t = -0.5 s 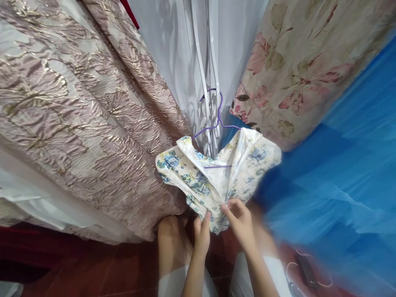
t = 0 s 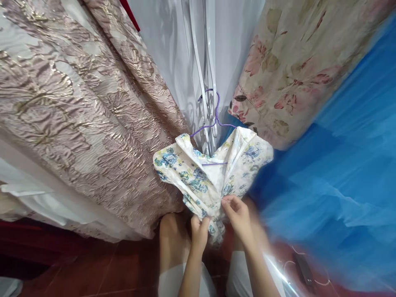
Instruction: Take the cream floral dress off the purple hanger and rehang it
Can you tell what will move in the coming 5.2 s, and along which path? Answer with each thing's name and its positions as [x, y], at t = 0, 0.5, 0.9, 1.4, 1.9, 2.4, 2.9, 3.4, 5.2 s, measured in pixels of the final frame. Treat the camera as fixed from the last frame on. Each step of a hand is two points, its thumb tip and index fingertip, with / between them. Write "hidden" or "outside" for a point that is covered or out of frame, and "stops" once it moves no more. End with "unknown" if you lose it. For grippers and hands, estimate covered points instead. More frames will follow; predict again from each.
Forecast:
cream dress with blue floral print: [212, 181] [209, 182] [213, 174] [216, 170] [213, 174] [212, 173] [216, 170] stops
left hand: [209, 216]/[208, 210] [203, 213]/[200, 206] [212, 210]/[210, 204] [222, 212]/[223, 210] [220, 218]/[222, 218] [222, 218]/[224, 220] [213, 150]/[218, 148] [215, 145]/[215, 150] [162, 146]/[162, 149]
right hand: [222, 199]/[223, 202] [215, 203]/[219, 210] [219, 211]/[222, 217] [221, 212]/[224, 219] [217, 178]/[218, 186] [217, 147]/[217, 154] [223, 150]/[224, 156] [216, 152]/[221, 164] [206, 187]/[211, 193]

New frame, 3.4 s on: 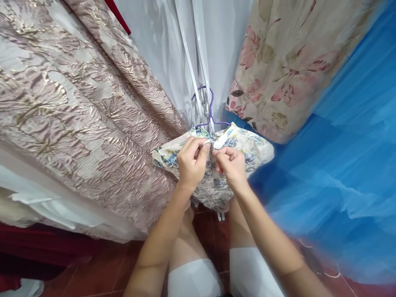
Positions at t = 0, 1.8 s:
left hand: [210, 142]/[211, 148] [160, 146]/[161, 149]
right hand: [212, 150]/[218, 161] [205, 184]/[211, 190]

